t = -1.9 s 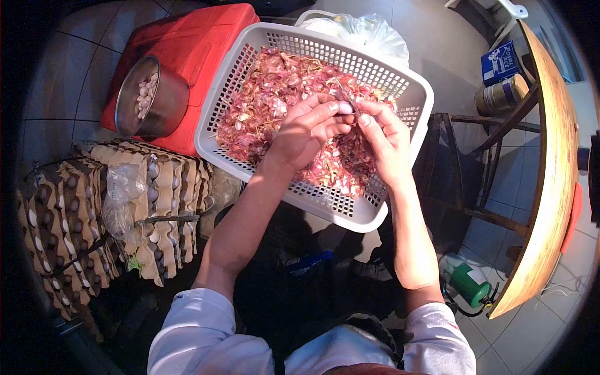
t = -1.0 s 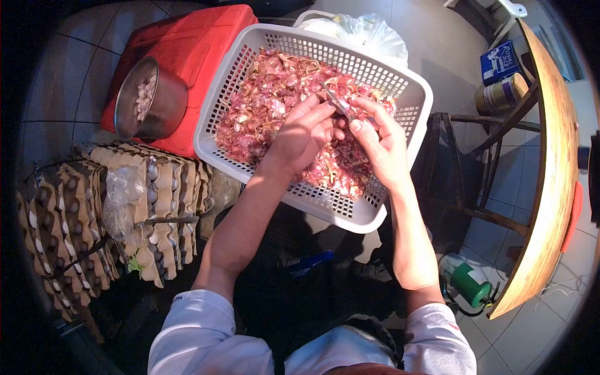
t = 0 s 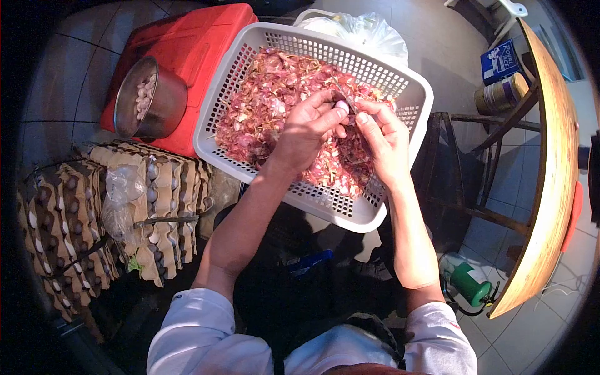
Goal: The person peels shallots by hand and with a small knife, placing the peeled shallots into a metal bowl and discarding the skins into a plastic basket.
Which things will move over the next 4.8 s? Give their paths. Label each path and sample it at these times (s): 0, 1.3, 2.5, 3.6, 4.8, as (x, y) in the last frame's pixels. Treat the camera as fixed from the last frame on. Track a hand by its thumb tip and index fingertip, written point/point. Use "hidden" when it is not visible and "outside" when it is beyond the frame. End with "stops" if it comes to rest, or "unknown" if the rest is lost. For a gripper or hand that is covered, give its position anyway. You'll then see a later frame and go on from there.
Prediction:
small paring knife: (348, 101) (350, 100) (412, 96) (433, 92) (428, 90)
left hand: (342, 110)/(346, 101) (347, 115)/(345, 101) (138, 86)/(128, 69) (323, 172)/(323, 156) (350, 148)/(351, 127)
right hand: (360, 118)/(355, 107) (357, 116)/(357, 104) (414, 107)/(407, 91) (431, 114)/(434, 94) (427, 112)/(427, 96)

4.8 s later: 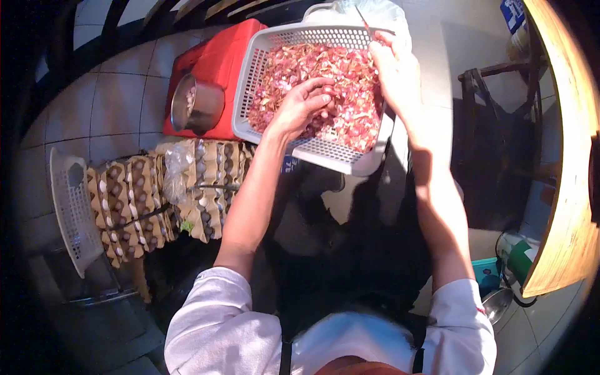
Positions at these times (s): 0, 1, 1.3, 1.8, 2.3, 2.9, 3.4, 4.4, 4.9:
small paring knife: (369, 29) (328, 50) (334, 53) (333, 54) (317, 61) (318, 60) (325, 58) (335, 52) (317, 65)
red shallot: (327, 91) (313, 54) (328, 61) (320, 64) (311, 62) (316, 64) (323, 65) (321, 65) (313, 69)
left hand: (330, 99)/(333, 84) (308, 62)/(321, 59) (322, 70)/(328, 58) (319, 68)/(321, 56) (310, 64)/(315, 55) (317, 69)/(319, 60) (323, 72)/(320, 62) (317, 70)/(321, 60) (314, 71)/(314, 61)
right hand: (372, 46)/(378, 35) (330, 64)/(334, 52) (328, 68)/(337, 57) (330, 65)/(334, 61) (325, 74)/(330, 57) (322, 70)/(327, 58) (328, 67)/(331, 59) (333, 65)/(339, 53) (323, 78)/(329, 65)

